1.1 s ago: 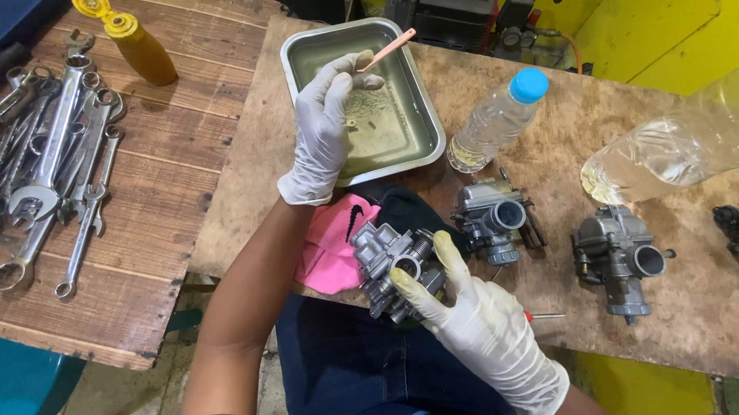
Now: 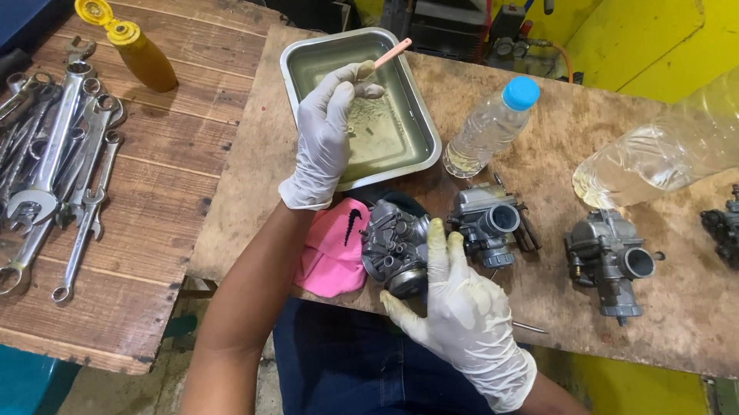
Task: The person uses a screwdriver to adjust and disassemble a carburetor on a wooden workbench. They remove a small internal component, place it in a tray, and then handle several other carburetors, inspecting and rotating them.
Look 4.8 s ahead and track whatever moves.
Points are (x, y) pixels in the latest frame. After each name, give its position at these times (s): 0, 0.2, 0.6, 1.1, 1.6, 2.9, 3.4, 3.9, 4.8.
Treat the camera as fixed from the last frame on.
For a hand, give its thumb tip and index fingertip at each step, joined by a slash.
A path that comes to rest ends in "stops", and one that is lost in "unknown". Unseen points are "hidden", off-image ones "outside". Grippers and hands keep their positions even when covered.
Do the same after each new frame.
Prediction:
grey carburetor with round metal cap: (396, 249) (395, 248) (395, 255) (395, 258) (394, 245) (404, 229) (385, 259) (390, 249) (406, 233)
screwdriver with purple and red handle: (491, 318) (484, 324) (473, 335) (463, 333) (473, 322) (471, 274) (467, 328) (464, 302) (525, 325)
left hand: (346, 82)/(366, 65) (348, 83)/(368, 65) (348, 83)/(367, 64) (346, 81)/(368, 65) (353, 85)/(374, 71) (378, 104)/(392, 74) (416, 164)/(431, 114) (424, 210)/(449, 157) (424, 240)/(447, 222)
right hand: (382, 293)/(439, 223) (379, 291)/(424, 231) (371, 300)/(419, 249) (378, 306)/(427, 255) (376, 288)/(420, 240) (400, 253)/(440, 211) (379, 313)/(412, 253) (385, 288)/(421, 235) (564, 313)/(541, 323)

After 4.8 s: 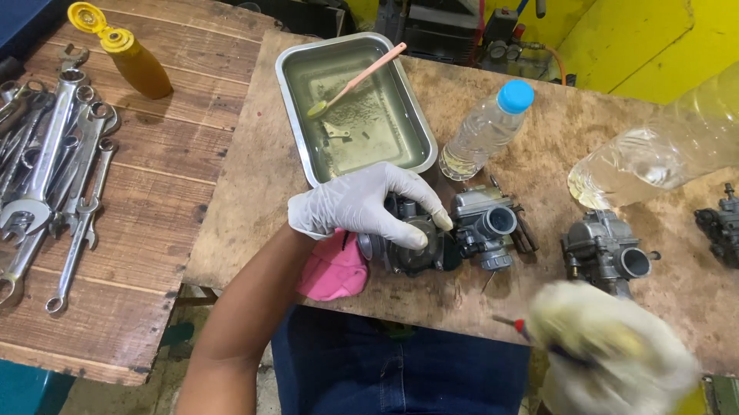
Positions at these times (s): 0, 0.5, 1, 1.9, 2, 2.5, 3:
screwdriver with purple and red handle: (527, 329) (475, 314) (460, 312) (578, 276) (570, 254) (540, 220) (537, 218)
right hand: (565, 316)/(543, 326) (618, 411)/(579, 396) (575, 407)/(549, 387) (661, 273)/(613, 266) (635, 211)/(607, 211) (531, 198)/(547, 165) (513, 248)/(526, 222)

